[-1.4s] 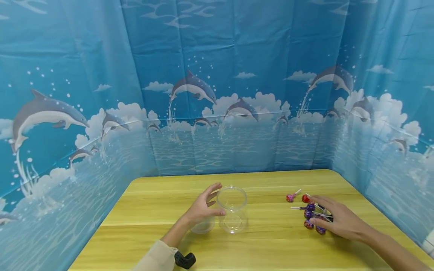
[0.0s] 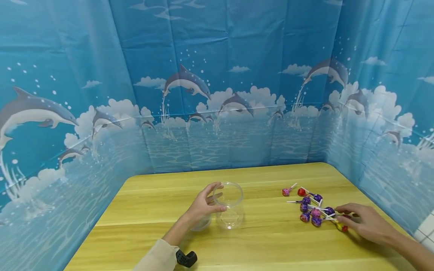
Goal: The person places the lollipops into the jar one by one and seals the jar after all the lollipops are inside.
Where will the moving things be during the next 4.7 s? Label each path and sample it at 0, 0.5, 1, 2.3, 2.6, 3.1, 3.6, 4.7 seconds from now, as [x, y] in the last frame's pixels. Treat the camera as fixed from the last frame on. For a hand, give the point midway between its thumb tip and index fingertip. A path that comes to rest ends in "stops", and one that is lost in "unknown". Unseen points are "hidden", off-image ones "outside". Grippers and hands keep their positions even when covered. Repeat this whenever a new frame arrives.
pink lollipop: [346, 217] [346, 217] hidden [338, 207] [328, 202] [304, 192] [283, 185] [234, 183]
right hand: [341, 214] [347, 214] [334, 214] [343, 198] [336, 192] [319, 185] [299, 178] [250, 175]

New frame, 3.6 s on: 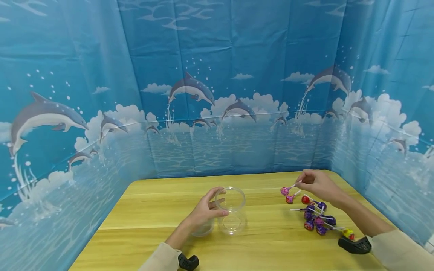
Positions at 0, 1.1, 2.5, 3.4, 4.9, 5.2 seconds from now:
pink lollipop: [285, 191] [237, 188] [227, 204] [231, 214] stops
right hand: [302, 184] [253, 180] [233, 196] [235, 192] [284, 187] [296, 191]

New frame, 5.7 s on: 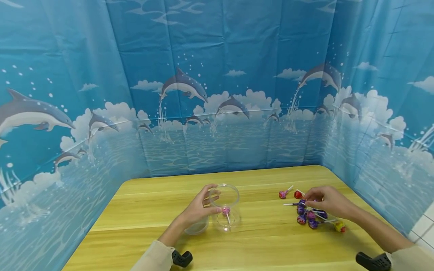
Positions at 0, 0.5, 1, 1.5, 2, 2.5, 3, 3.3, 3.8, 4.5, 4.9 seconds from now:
purple lollipop: [313, 224] [313, 224] [313, 224] [314, 225] [316, 223] [307, 214] [292, 200] [279, 194] [262, 183] [233, 183] [223, 189]
right hand: [310, 202] [332, 217] [332, 222] [331, 225] [331, 216] [323, 208] [306, 196] [293, 189] [277, 180] [248, 177] [235, 184]

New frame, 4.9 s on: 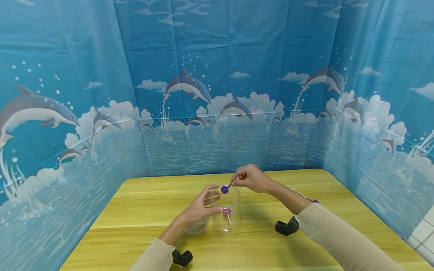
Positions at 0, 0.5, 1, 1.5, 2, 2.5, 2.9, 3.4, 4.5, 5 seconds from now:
purple lollipop: [225, 190] [219, 199] [216, 202] [217, 216] stops
right hand: [238, 184] [229, 193] [225, 194] [226, 193] [234, 189] [244, 186] [255, 184] [279, 185] [316, 205] [327, 219]

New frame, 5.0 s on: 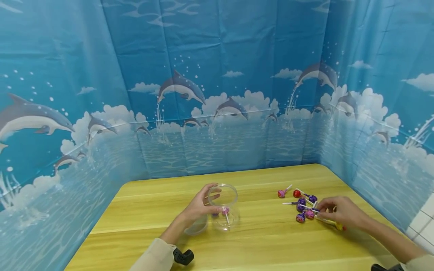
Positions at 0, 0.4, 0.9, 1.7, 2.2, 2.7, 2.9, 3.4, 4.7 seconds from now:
yellow lollipop: [340, 226] [335, 221] [330, 216] [310, 202] [297, 195] [281, 190] [273, 187] [257, 185] [226, 200]
right hand: [323, 214] [323, 219] [326, 206] [319, 190] [311, 187] [295, 182] [287, 180] [269, 176] [234, 191]

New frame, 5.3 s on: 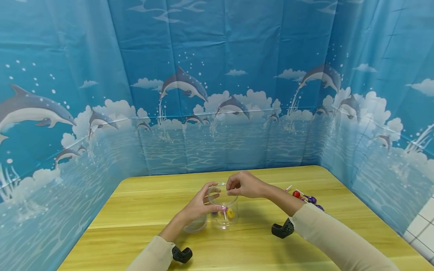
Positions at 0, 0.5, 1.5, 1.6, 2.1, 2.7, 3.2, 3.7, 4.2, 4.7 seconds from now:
right hand: [234, 194] [235, 193] [256, 185] [260, 186] [275, 187] [296, 196] [311, 207] [307, 209] [306, 210] [309, 201]

